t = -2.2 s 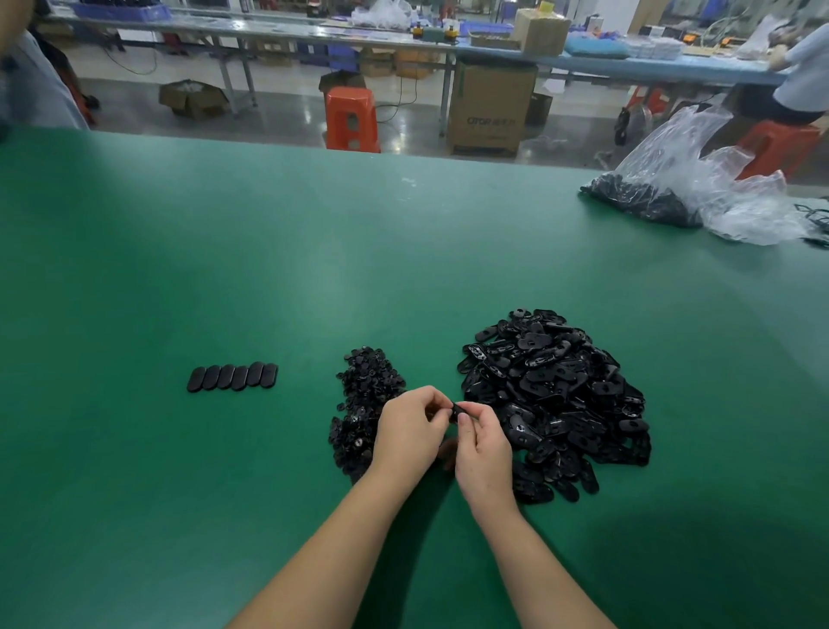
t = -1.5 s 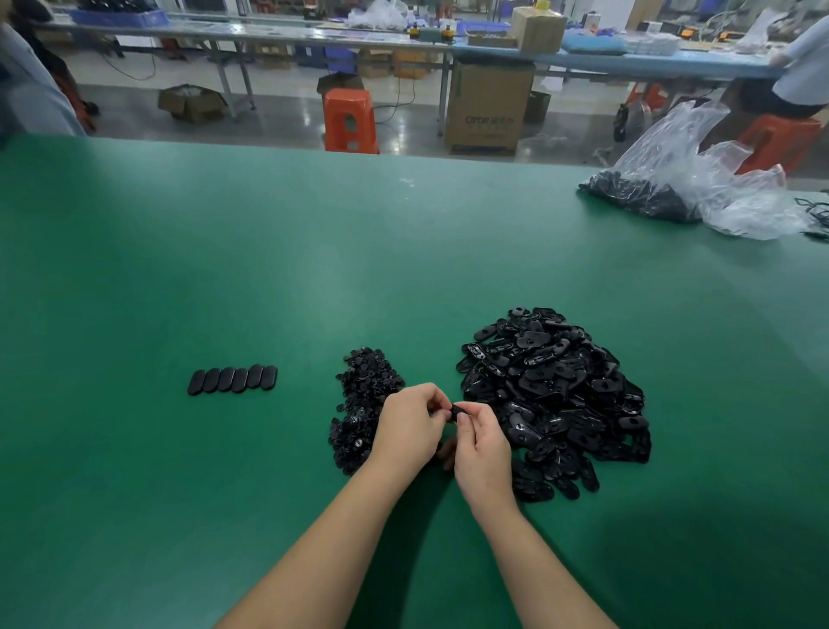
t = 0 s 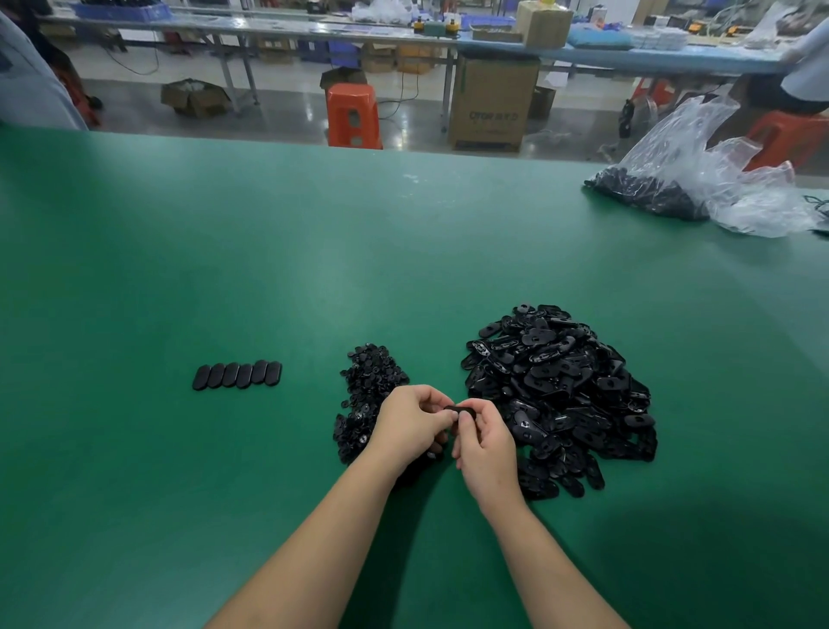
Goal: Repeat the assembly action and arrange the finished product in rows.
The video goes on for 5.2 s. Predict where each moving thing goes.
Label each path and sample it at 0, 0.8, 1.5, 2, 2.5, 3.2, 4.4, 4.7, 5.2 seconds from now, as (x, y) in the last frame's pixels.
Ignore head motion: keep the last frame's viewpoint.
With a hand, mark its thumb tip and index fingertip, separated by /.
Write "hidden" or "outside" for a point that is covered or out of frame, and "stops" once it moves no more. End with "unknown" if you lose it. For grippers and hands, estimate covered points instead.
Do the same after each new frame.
black oval plastic piece: (462, 410) (462, 410) (455, 407) (300, 387) (288, 372) (277, 368) stops
black oval plastic piece: hidden hidden hidden hidden hidden hidden hidden (481, 378) (463, 387)
left hand: (451, 414)/(452, 413) (453, 412)/(449, 415) (442, 406)/(452, 393) (303, 390)/(287, 388) (291, 392)/(290, 391) (290, 392)/(275, 373) (337, 391)/(340, 388) stops
right hand: (463, 415)/(456, 415) (461, 414)/(454, 412) (473, 409)/(460, 406) (463, 411)/(452, 411) (461, 413)/(450, 414) (459, 413)/(449, 416) (478, 394)/(491, 378) (487, 375)/(487, 371) (467, 389)/(457, 384)

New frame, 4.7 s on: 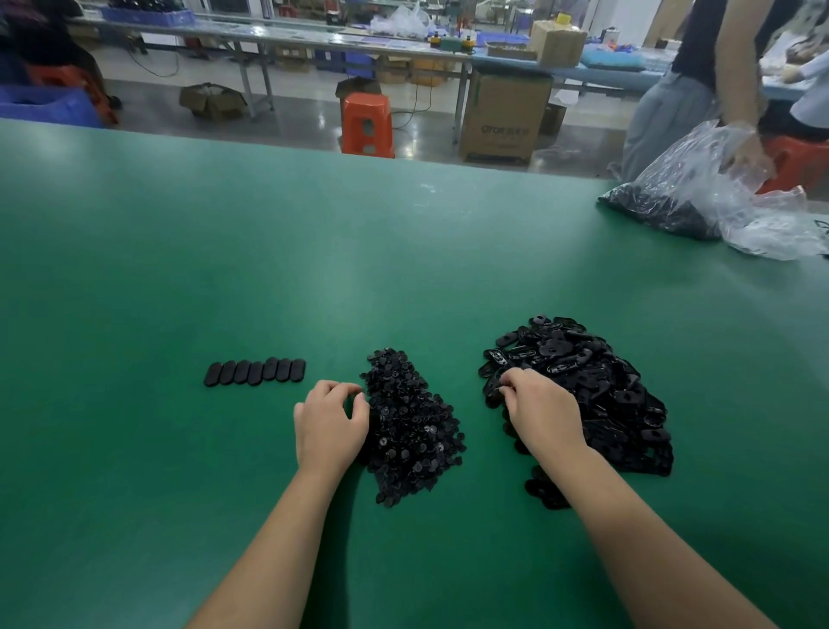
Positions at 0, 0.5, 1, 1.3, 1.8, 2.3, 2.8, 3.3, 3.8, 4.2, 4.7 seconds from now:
black oval plastic piece: (500, 386) (482, 394) (473, 407) (472, 409) (472, 410) (471, 409) (473, 407) stops
small black round insert: hidden hidden hidden hidden (336, 398) (339, 395) (354, 378) (403, 379) (442, 392) (461, 401) hidden
left hand: (356, 394)/(360, 391) (358, 394)/(360, 388) (366, 399)/(368, 393) (363, 399)/(366, 401) (345, 394)/(350, 404) (348, 392)/(354, 396) (354, 380)/(353, 370) (405, 384)/(399, 379) (438, 396)/(439, 391) (456, 401)/(463, 403) (462, 400)/(467, 403)
right hand: (506, 383)/(505, 380) (486, 397)/(477, 391) (473, 415)/(467, 401) (477, 416)/(470, 397) (475, 416)/(467, 398) (474, 416)/(467, 398) (475, 416)/(469, 397) (478, 417)/(468, 398) (485, 416)/(469, 398) (476, 418)/(466, 401) (478, 415)/(476, 407)

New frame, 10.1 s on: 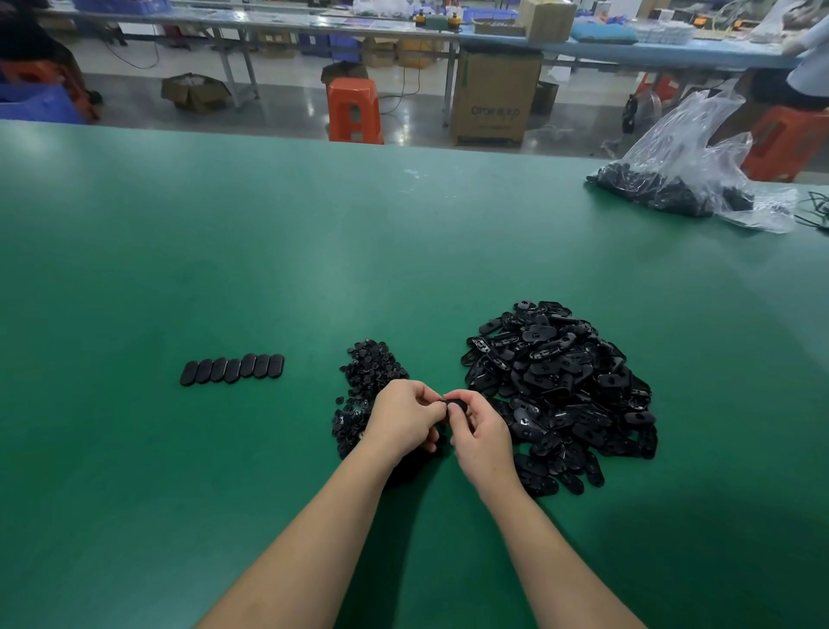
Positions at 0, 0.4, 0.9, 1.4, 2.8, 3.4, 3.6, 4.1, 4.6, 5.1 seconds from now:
black oval plastic piece: (456, 405) (459, 403) (421, 382) (300, 377) (287, 365) stops
black oval plastic piece: hidden hidden hidden hidden hidden hidden (481, 358) (457, 385) (456, 398) (449, 402)
small black round insert: hidden hidden hidden hidden hidden hidden hidden hidden (330, 393) (379, 371)
left hand: (441, 409)/(442, 412) (442, 403)/(449, 408) (413, 387)/(416, 371) (305, 387)/(297, 383) (331, 401)/(339, 397) (334, 395)/(340, 397) (337, 395)/(342, 397) (336, 399)/(336, 404) (326, 394)/(324, 399) (375, 378)/(381, 367)
right hand: (451, 407)/(443, 403) (456, 406)/(449, 403) (466, 399)/(457, 387) (461, 407)/(449, 399) (471, 382)/(461, 380) (481, 380)/(479, 364) (475, 364)/(471, 358) (462, 397)/(456, 381) (460, 405)/(453, 402) (457, 402)/(449, 397)

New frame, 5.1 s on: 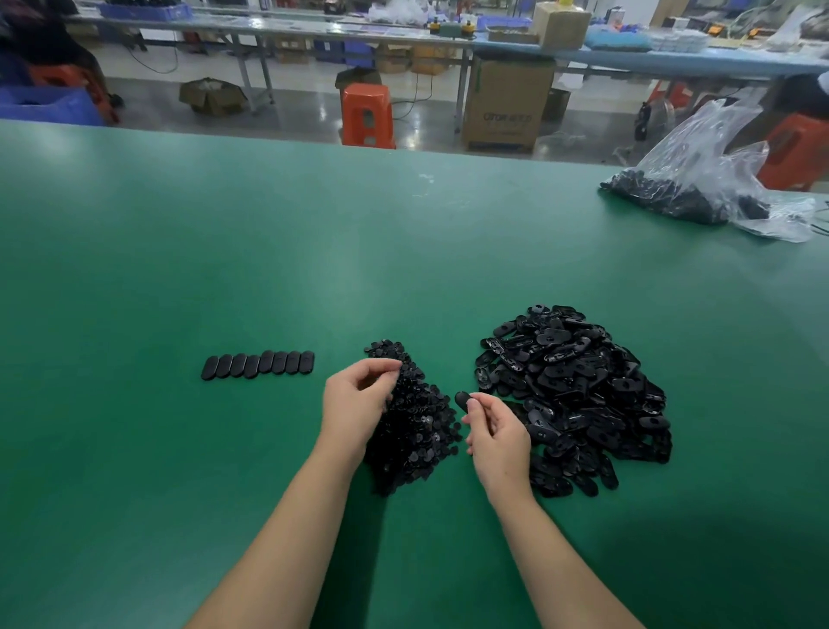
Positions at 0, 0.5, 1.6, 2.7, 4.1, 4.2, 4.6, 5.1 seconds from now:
black oval plastic piece: (465, 402) (465, 398) (466, 398) (468, 402) (470, 404) (474, 402) (469, 407) (323, 378)
small black round insert: (398, 370) (446, 388) hidden hidden hidden hidden hidden hidden
left hand: (393, 377)/(399, 366) (441, 392)/(444, 391) (452, 392)/(458, 395) (456, 404)/(466, 398) (460, 406)/(465, 407) (462, 403)/(470, 400) (460, 407)/(475, 390) (323, 379)/(315, 379)

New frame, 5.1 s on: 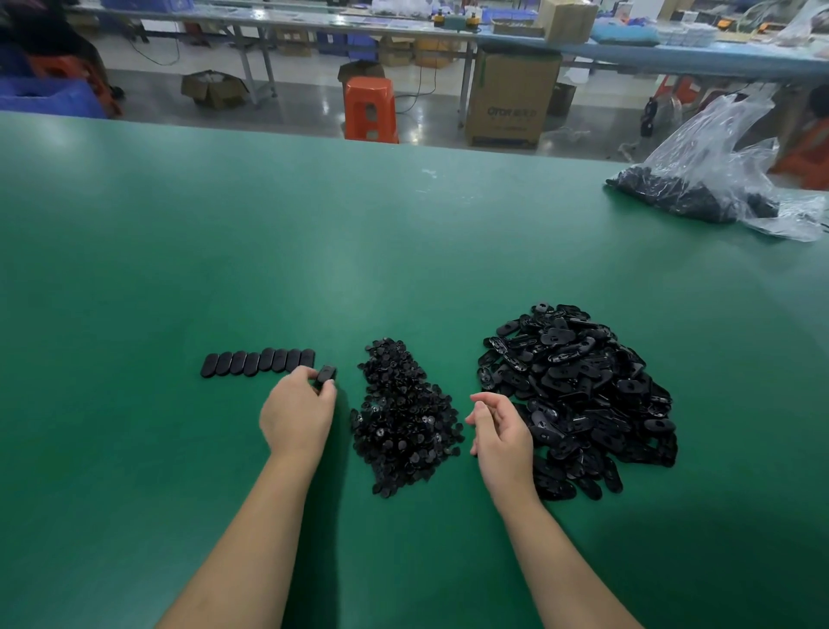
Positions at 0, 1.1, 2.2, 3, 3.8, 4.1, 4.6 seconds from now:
black oval plastic piece: (324, 376) (316, 359) stops
black oval plastic piece: hidden hidden (482, 369) (473, 389) (477, 393) stops
small black round insert: hidden hidden hidden (351, 405) (389, 391) (440, 382) (466, 390)
left hand: (324, 377)/(316, 377) (338, 381)/(344, 376) (355, 407)/(360, 400) (347, 406)/(350, 409) (391, 397)/(382, 398) (439, 390)/(441, 380) (463, 398)/(465, 395)
right hand: (478, 404)/(469, 401) (474, 406)/(465, 407) (478, 371)/(488, 363) (483, 396)/(465, 386) (477, 403)/(478, 389) (476, 401)/(470, 389) (483, 404)/(478, 395)

